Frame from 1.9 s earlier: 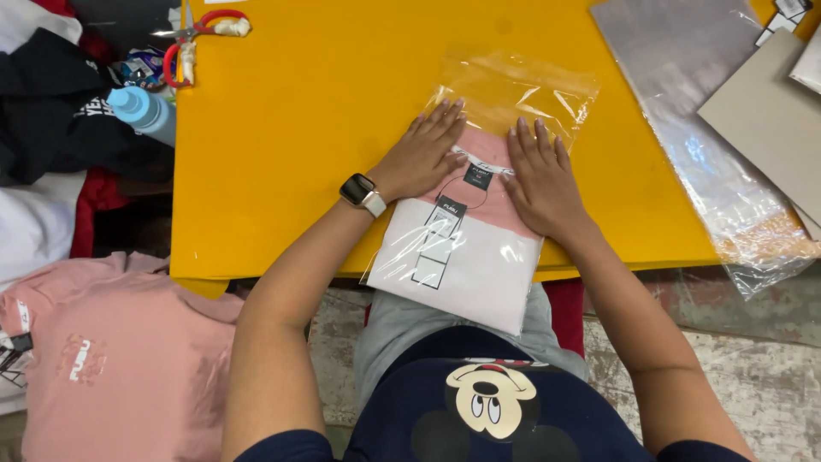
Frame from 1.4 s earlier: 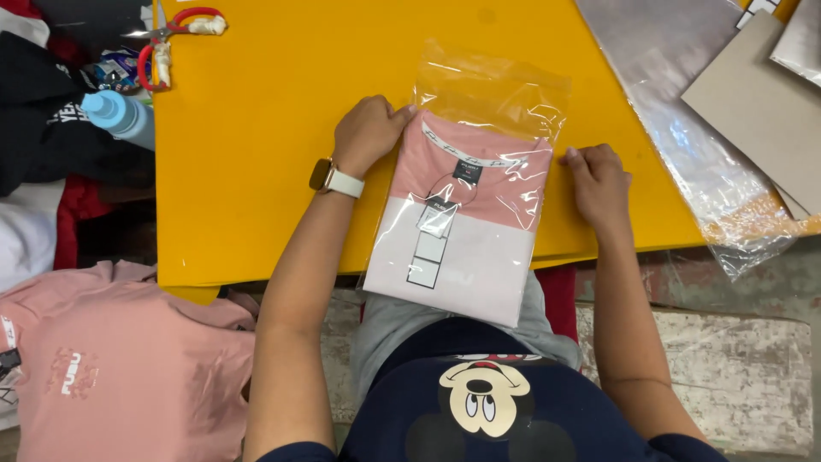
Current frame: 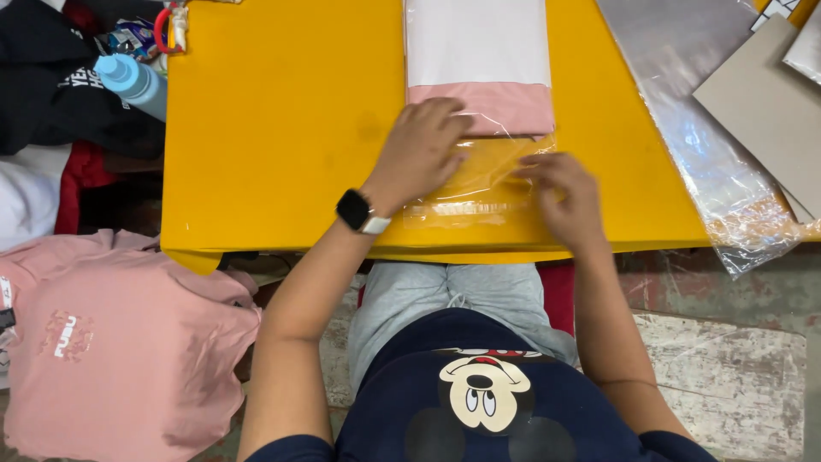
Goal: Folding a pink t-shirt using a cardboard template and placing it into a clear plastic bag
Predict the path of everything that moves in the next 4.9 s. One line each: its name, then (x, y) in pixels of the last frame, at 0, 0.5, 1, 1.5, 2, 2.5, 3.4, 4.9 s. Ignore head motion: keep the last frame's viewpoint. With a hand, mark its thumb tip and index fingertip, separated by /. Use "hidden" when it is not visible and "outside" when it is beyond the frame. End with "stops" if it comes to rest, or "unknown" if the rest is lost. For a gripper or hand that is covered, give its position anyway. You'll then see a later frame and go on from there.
pink and white t-shirt in clear plastic bag: (478, 83) (480, 70) (483, 67) (486, 65) (506, 96) (509, 75) (507, 91) (507, 87)
left hand: (453, 149)/(464, 124) (483, 146)/(503, 118) (483, 127)/(503, 105) (486, 122)/(502, 112) (474, 169)/(495, 127) (477, 146)/(490, 95) (476, 155)/(488, 107) (474, 153)/(486, 101)
right hand: (548, 177)/(523, 173) (501, 188)/(493, 165) (498, 168)/(492, 142) (485, 160)/(490, 136) (460, 209)/(452, 194) (467, 221)/(458, 224) (468, 236)/(466, 239) (499, 207)/(495, 203)

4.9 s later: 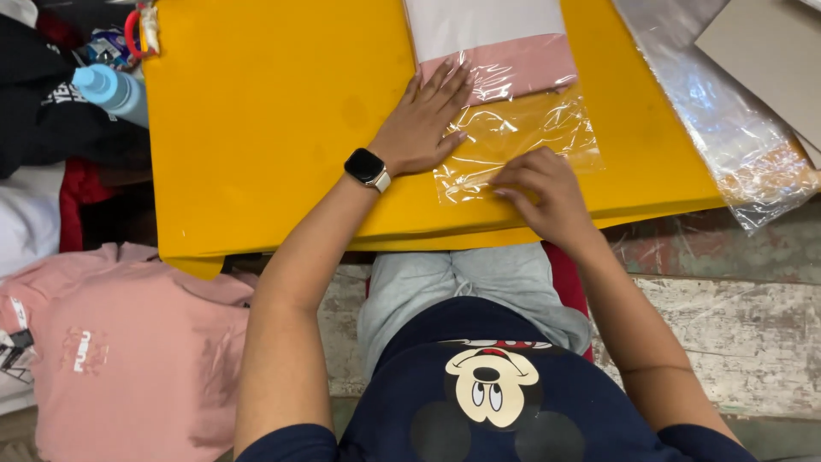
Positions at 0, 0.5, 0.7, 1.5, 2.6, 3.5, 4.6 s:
pink and white t-shirt in clear plastic bag: (494, 59) (493, 66) (491, 72) (487, 66) (494, 48) (487, 98) (464, 86)
thin clear adhesive backing strip: hidden hidden (527, 189) (695, 265) hidden hidden hidden
left hand: (467, 132)/(474, 76) (466, 135)/(473, 80) (466, 137)/(473, 78) (457, 139)/(468, 77) (459, 157)/(469, 110) (435, 168)/(441, 165) (384, 122)/(365, 108)
right hand: (496, 188)/(492, 183) (441, 193)/(442, 197) (478, 196)/(476, 196) (722, 287)/(725, 283) (583, 146)/(560, 121) (602, 123)/(580, 136) (547, 94)/(548, 116)

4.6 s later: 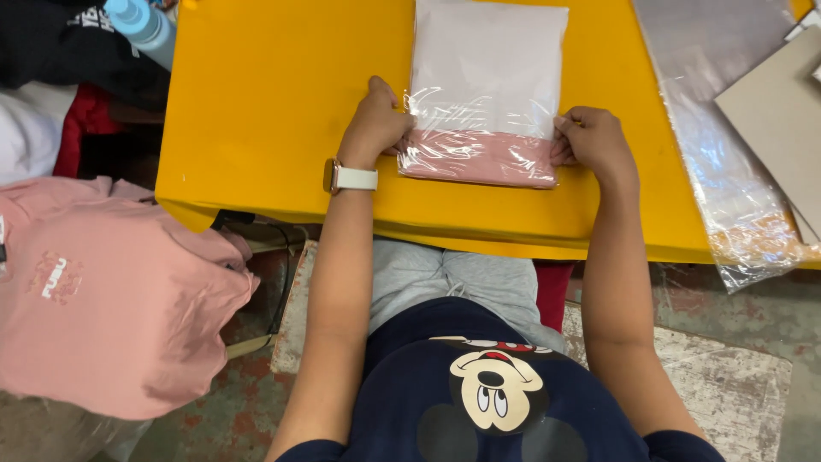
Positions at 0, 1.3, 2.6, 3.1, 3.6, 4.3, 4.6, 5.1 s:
left hand: (400, 114)/(384, 95) (477, 142)/(480, 46) (402, 23)/(397, 8) (458, 165)/(464, 115) (458, 166)/(463, 114) (453, 166)/(460, 115) (439, 141)/(446, 92) (433, 77)/(413, 25)
right hand: (561, 120)/(558, 142) (477, 82)/(478, 42) (591, 82)/(607, 54) (560, 126)/(547, 143) (564, 125)/(574, 139) (565, 175)/(568, 175) (573, 163)/(578, 150) (541, 86)/(563, 51)

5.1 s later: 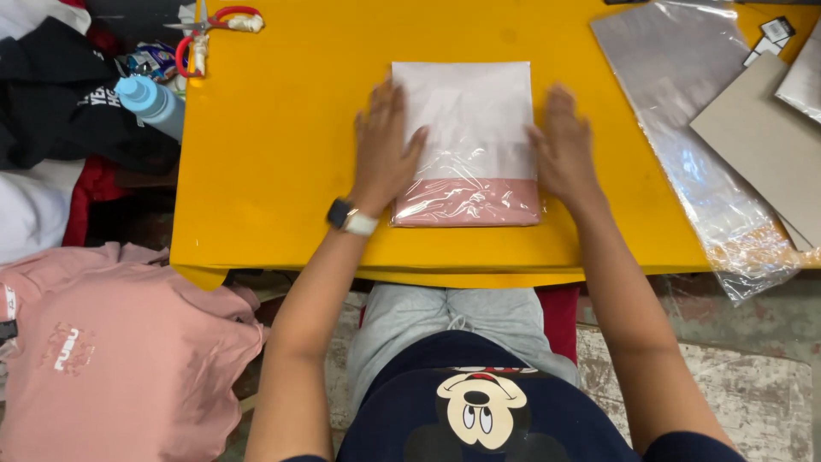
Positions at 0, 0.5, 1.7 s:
pink and white t-shirt in clear plastic bag: (464, 144) (466, 142) (473, 119)
left hand: (428, 133)/(405, 88) (457, 125)/(447, 85) (401, 108)/(390, 75)
right hand: (529, 132)/(545, 99) (471, 131)/(462, 92) (555, 100)/(554, 69)

